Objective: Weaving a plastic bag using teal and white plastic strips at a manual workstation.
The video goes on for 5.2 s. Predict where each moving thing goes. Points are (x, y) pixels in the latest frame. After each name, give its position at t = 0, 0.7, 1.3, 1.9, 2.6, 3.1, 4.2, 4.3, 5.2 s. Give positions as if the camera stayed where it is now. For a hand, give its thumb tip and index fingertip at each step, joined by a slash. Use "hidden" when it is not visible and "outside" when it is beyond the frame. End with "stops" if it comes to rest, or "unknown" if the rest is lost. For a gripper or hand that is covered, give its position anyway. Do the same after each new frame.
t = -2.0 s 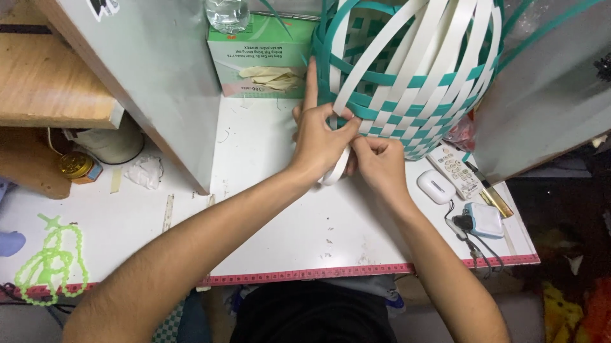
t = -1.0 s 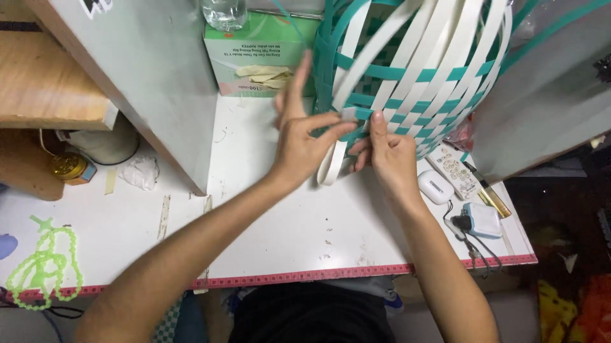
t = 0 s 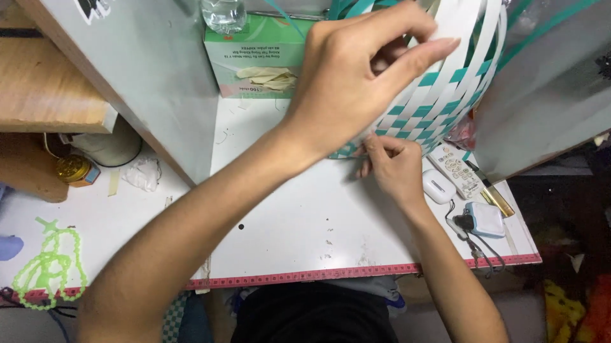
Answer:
teal and white woven bag: (430, 84) (409, 75) (404, 74) (404, 73) (402, 76) (402, 83) stops
white plastic strip: (382, 119) (381, 67) (366, 57) (354, 51) (332, 58) (343, 64) (367, 59) (360, 56) (367, 70)
left hand: (453, 53)/(428, 64) (355, 140)/(351, 134) (337, 133)/(349, 125) (345, 118)/(337, 117) (336, 116)/(327, 120) (346, 142)/(335, 145) (359, 130)/(360, 140) (363, 129)/(360, 140) (360, 146)/(342, 140)
right hand: (367, 132)/(357, 157) (361, 134)/(360, 135) (475, 100)/(478, 97) (449, 89)/(520, 52) (448, 92)/(512, 55) (498, 88)/(501, 78) (474, 113)/(472, 91) (473, 114)/(473, 95) (463, 113)/(457, 91)

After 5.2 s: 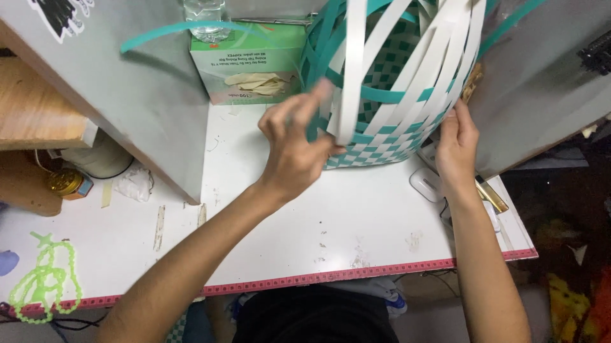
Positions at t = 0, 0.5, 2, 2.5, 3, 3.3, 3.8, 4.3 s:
teal and white woven bag: (391, 84) (390, 83) (385, 75) (391, 76) (389, 74) (411, 84) (383, 110) (386, 89)
white plastic strip: (353, 71) (350, 79) (382, 151) (368, 160) (347, 179) (354, 154) (488, 40) (458, 73)
left hand: (350, 147)/(332, 142) (348, 143)/(350, 137) (351, 116)/(363, 122) (351, 107)/(349, 124) (357, 106)/(376, 102) (381, 59)/(414, 65) (441, 50)/(451, 3) (357, 127)/(369, 128)
right hand: (452, 109)/(446, 88) (450, 114)/(446, 92) (399, 165)/(389, 173) (379, 172)/(373, 183) (362, 140)/(356, 154) (374, 133)/(370, 160) (382, 118)/(382, 117) (399, 118)/(402, 127)

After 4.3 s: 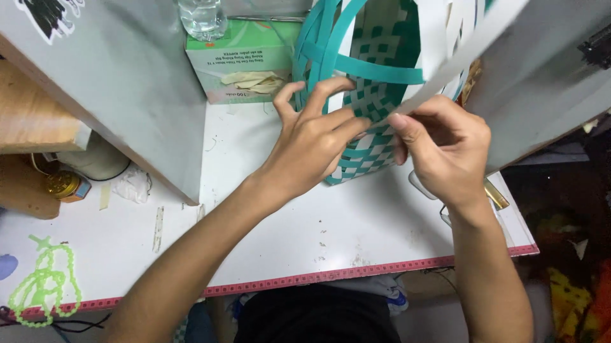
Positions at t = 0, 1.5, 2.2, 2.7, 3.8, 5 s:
white plastic strip: (453, 69) (354, 57) stops
left hand: (354, 124)/(365, 125) (316, 108)/(328, 105) (307, 108)/(318, 104) (292, 106)/(323, 84) (310, 112)/(338, 86) (329, 120)/(337, 126)
right hand: (395, 115)/(399, 124) (421, 130)/(414, 123) (469, 102)/(450, 80) (461, 131)/(443, 97) (392, 98)/(414, 69) (385, 70)/(403, 77)

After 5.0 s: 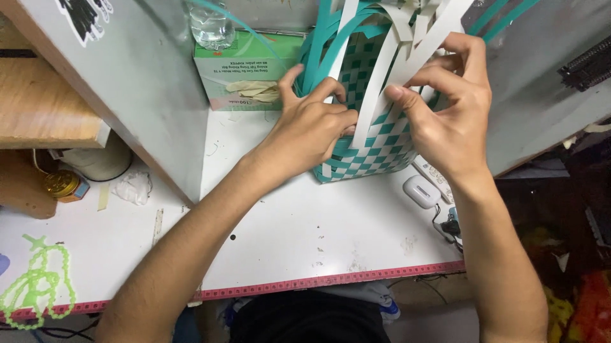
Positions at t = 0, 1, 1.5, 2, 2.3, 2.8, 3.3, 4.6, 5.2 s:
teal and white woven bag: (382, 93) (389, 81) (393, 75) (395, 76) (402, 79) (398, 82) (396, 84) (396, 81) (392, 82)
white plastic strip: (339, 52) (339, 52) (339, 52) (345, 86) (348, 93) (348, 92) (337, 153) (336, 135) (311, 195)
left hand: (334, 128)/(342, 134) (319, 170)/(318, 160) (327, 154)/(326, 150) (339, 148)/(337, 148) (340, 152)/(339, 150) (346, 151)/(345, 150) (342, 188)/(332, 198) (310, 185)/(313, 202) (315, 201)/(324, 208)
right hand: (389, 83)/(406, 91) (305, 86)/(338, 79) (325, 101)/(322, 90) (334, 119)/(350, 74) (348, 103)/(359, 66) (348, 103)/(357, 65) (349, 103)/(358, 66) (353, 129)/(340, 124) (356, 127)/(340, 120)

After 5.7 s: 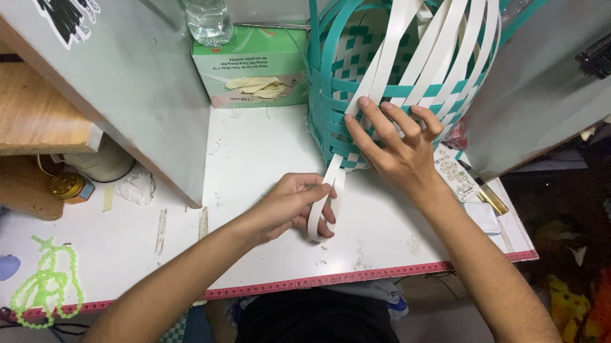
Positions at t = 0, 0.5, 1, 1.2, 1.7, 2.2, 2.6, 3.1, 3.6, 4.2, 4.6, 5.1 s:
white plastic strip: (320, 205) (323, 202) (319, 220) (322, 215) (337, 209) (332, 211) (334, 209) (329, 213) (327, 213) (327, 201) (402, 120) (410, 109)
left hand: (329, 186)/(338, 195) (330, 171)/(331, 157) (335, 157)/(331, 148) (341, 152)/(335, 146) (338, 153)/(336, 149) (337, 153)/(334, 146) (335, 157)/(336, 153) (327, 158)/(333, 159) (328, 163)/(336, 162) (330, 162)/(335, 156) (338, 162)/(335, 161) (332, 158)/(334, 158)
right hand: (363, 125)/(346, 120) (363, 124)/(346, 117) (360, 125)/(346, 118) (354, 127)/(343, 119) (348, 126)/(334, 119) (351, 132)/(333, 139) (366, 152)/(348, 152) (352, 156)/(344, 146) (361, 136)/(345, 141) (371, 131)/(354, 141) (450, 89)/(464, 85) unknown

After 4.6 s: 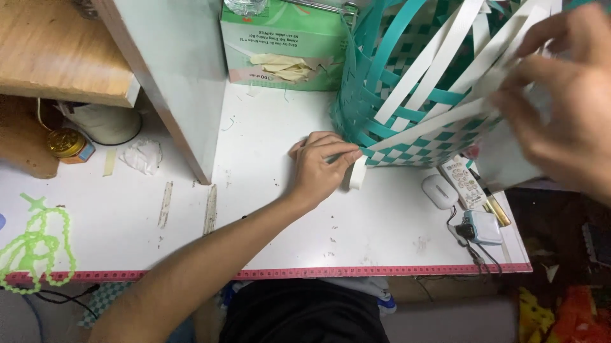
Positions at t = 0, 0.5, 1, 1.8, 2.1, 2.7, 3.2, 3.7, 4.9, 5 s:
teal and white woven bag: (434, 81) (436, 83) (435, 87) (428, 80) (435, 81) (440, 86) (443, 85) (450, 89) (459, 85) (446, 85)
white plastic strip: (439, 119) (456, 108) (480, 93) (470, 77) (467, 113) (400, 176) (490, 159) (368, 179) (370, 176) (372, 171)
left hand: (360, 154)/(356, 153) (355, 149)/(357, 149) (364, 154)/(359, 148) (363, 154)/(358, 153) (363, 156)/(361, 153) (365, 155)/(366, 148) (363, 145)/(370, 142) (376, 147)/(371, 140) (389, 120)/(395, 127) (384, 107)/(401, 120)

